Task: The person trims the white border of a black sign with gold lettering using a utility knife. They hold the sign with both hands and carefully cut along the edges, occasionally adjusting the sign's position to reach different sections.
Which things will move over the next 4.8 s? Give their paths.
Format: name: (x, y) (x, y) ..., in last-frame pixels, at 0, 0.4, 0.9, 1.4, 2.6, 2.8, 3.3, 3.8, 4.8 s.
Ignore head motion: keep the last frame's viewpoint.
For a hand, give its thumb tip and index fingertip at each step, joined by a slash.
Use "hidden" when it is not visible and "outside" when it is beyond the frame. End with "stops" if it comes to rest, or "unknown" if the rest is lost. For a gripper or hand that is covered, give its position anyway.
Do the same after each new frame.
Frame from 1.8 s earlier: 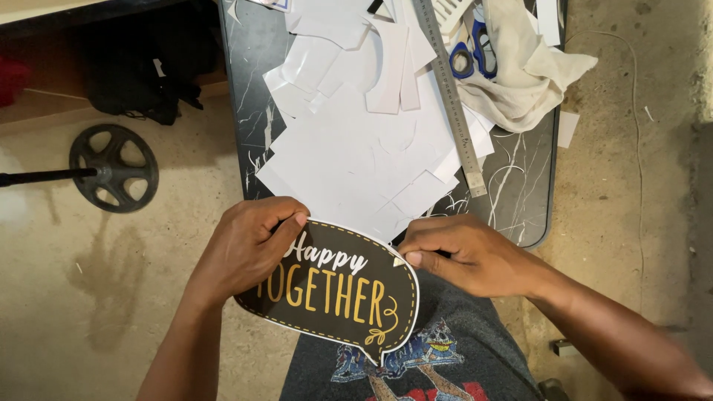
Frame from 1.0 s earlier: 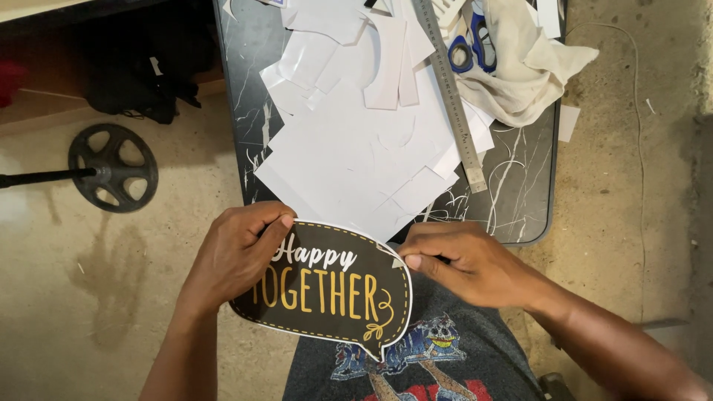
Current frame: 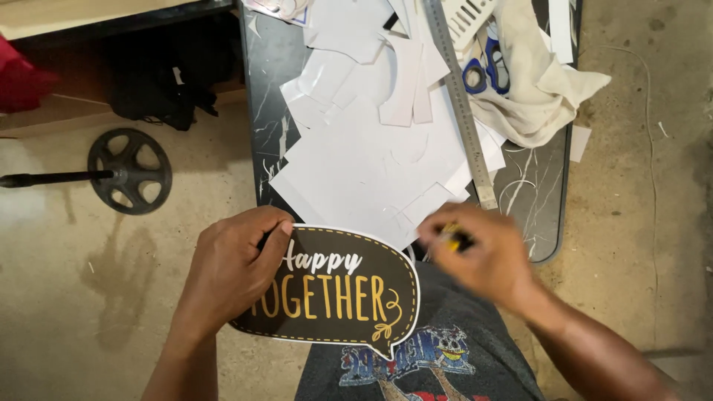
black "Happy Together" speech-bubble sign: (325, 285) (322, 284) (347, 285) stops
yellow and black utility knife: (457, 238) (452, 230) (446, 244) (448, 270) (431, 221) (432, 222) (433, 223) (435, 225) (439, 229)
left hand: (287, 220)/(287, 237) (283, 220)/(284, 234) (304, 234)/(309, 241) (347, 241)/(348, 239) (356, 240)/(361, 243) stops
right hand: (427, 239)/(426, 233) (433, 243)/(423, 224) (418, 259)/(410, 248) (427, 262)/(409, 261) (409, 236)/(395, 236) (410, 238)/(394, 237) (410, 237)/(396, 235) (415, 238)/(400, 236) (417, 238)/(402, 234)

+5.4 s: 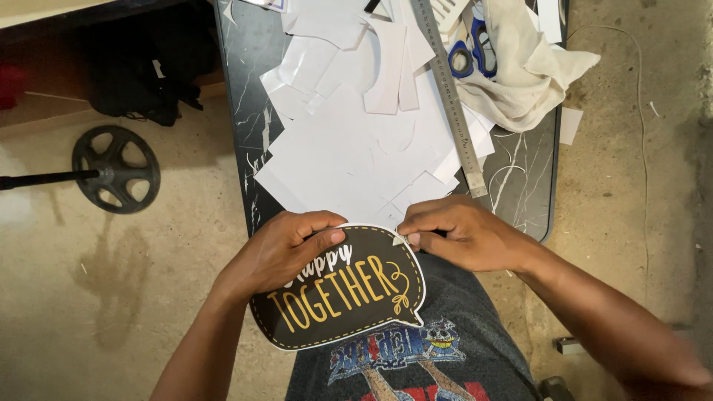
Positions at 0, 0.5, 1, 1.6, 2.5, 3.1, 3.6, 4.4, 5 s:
black "Happy Together" speech-bubble sign: (338, 286) (339, 285) (338, 286) (337, 286) (336, 286) (337, 286) (336, 286) (314, 315) (325, 322)
yellow and black utility knife: (437, 233) (441, 239) (439, 237) (437, 242) (441, 251) (444, 263) (452, 248) (449, 252) (452, 246)
left hand: (344, 234)/(351, 239) (344, 233)/(350, 240) (342, 234)/(349, 240) (340, 233)/(349, 240) (337, 230)/(347, 239) (337, 229)/(347, 238) (331, 228)/(342, 235) (330, 235)/(360, 206) (344, 248)/(378, 224)
right hand: (413, 239)/(399, 236) (419, 244)/(400, 238) (413, 240)/(401, 237) (412, 245)/(398, 239) (420, 254)/(404, 248) (428, 265)/(411, 261) (429, 248)/(412, 245) (445, 237)/(416, 235) (421, 252)/(406, 254)

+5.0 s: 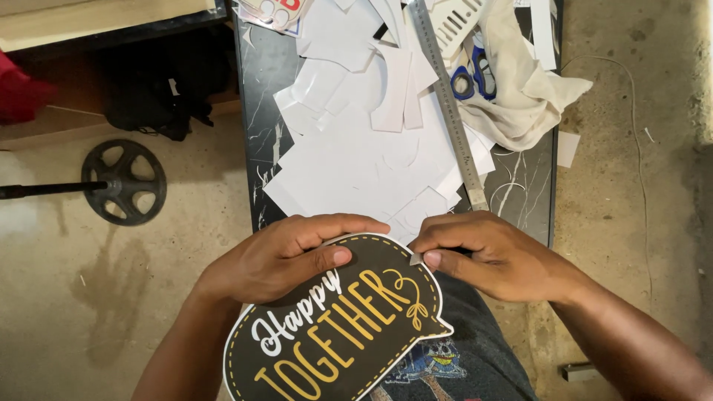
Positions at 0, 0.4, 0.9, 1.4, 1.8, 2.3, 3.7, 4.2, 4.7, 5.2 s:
yellow and black utility knife: (455, 253) (454, 258) (453, 258) (455, 253) (459, 258) (460, 261) (462, 264) (464, 256) (464, 261) (467, 266)
right hand: (425, 258)/(410, 260) (422, 261)/(406, 264) (423, 262)/(410, 263) (425, 259)/(411, 260) (427, 262)/(414, 264) (429, 264)/(412, 265) (432, 271)/(424, 272) (436, 261)/(426, 260) (435, 270)/(431, 265) (438, 275)/(431, 273)

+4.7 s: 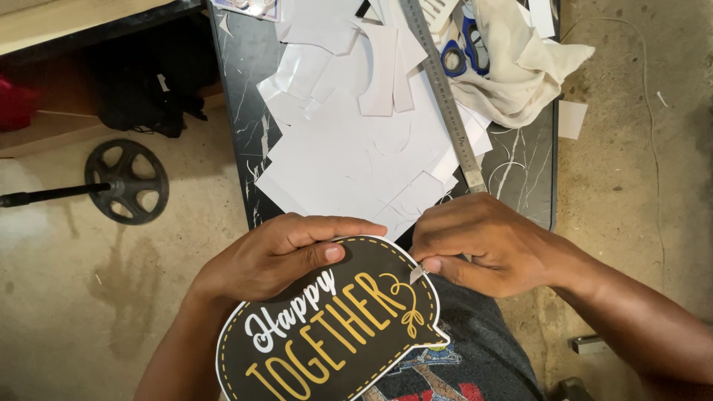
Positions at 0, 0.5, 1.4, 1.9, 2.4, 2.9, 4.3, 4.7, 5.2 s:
black "Happy Together" speech-bubble sign: (328, 324) (329, 325) (328, 325) (328, 327) (327, 328) (326, 325) (317, 318) stops
yellow and black utility knife: (455, 258) (458, 262) (461, 262) (463, 268) (463, 272) (465, 278) (453, 293) (452, 297) (454, 302)
left hand: (346, 251)/(379, 233) (348, 252)/(379, 235) (341, 252)/(374, 231) (342, 255)/(374, 235) (340, 255)/(372, 237) (339, 253)/(371, 235) (324, 245)/(353, 227) (322, 243)/(351, 224) (322, 241)/(350, 221)
right hand: (424, 269)/(420, 263) (427, 274)/(421, 271) (428, 269)/(415, 267) (430, 276)/(416, 275) (429, 278)/(418, 281) (433, 282)/(426, 284) (427, 282)/(421, 282) (426, 285)/(423, 284) (426, 290)/(427, 288)

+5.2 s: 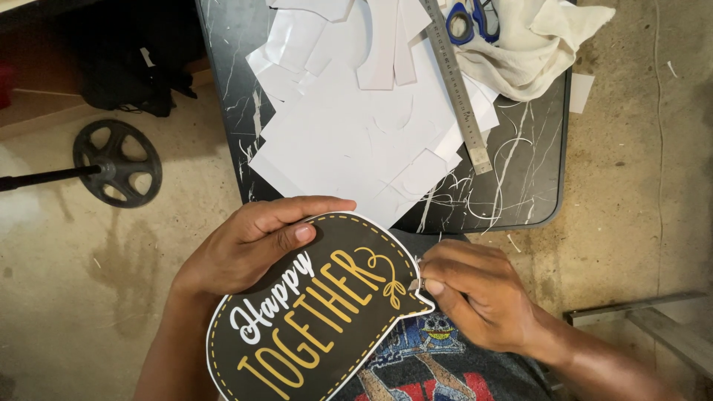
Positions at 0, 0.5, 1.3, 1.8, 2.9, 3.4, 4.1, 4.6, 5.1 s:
black "Happy Together" speech-bubble sign: (311, 306) (312, 305) (315, 309) (317, 310) (316, 310) (313, 309) (311, 308) (351, 210) (387, 256)
yellow and black utility knife: (457, 293) (458, 298) (460, 291) (460, 300) (470, 263) (468, 278) (476, 243) (499, 197) (546, 243)
left hand: (316, 229)/(346, 208) (319, 227)/(348, 206) (319, 229)/(349, 209) (321, 229)/(351, 209) (323, 229)/(353, 209) (318, 228)/(350, 205) (313, 227)/(341, 200) (289, 196)/(277, 157) (317, 247)/(310, 186)
right hand: (427, 281)/(428, 278) (430, 285)/(432, 284) (430, 288)/(433, 284) (430, 290)/(439, 289) (452, 267)/(431, 255) (430, 295)/(432, 292) (446, 246)/(447, 220) (489, 176)/(504, 139) (513, 254)/(499, 168)

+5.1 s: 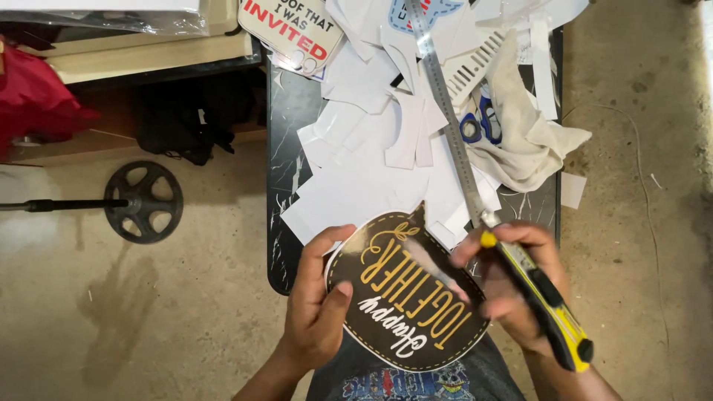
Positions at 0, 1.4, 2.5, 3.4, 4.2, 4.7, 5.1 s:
black "Happy Together" speech-bubble sign: (405, 292) (407, 296) (404, 305) (403, 302) (405, 302) (404, 305) (400, 314)
yellow and black utility knife: (533, 290) (503, 296) (492, 307) (490, 309) (487, 312) (507, 319) (456, 316)
left hand: (347, 280)/(347, 230) (355, 287)/(354, 241) (362, 310)/(362, 266) (361, 312)/(356, 269) (364, 315)/(357, 270) (358, 314)/(351, 271) (356, 323)/(351, 280)
right hand: (507, 297)/(496, 230) (469, 283)/(491, 237) (459, 284)/(487, 255) (457, 290)/(480, 255) (452, 298)/(474, 260) (474, 309)/(501, 280) (441, 312)/(428, 298)

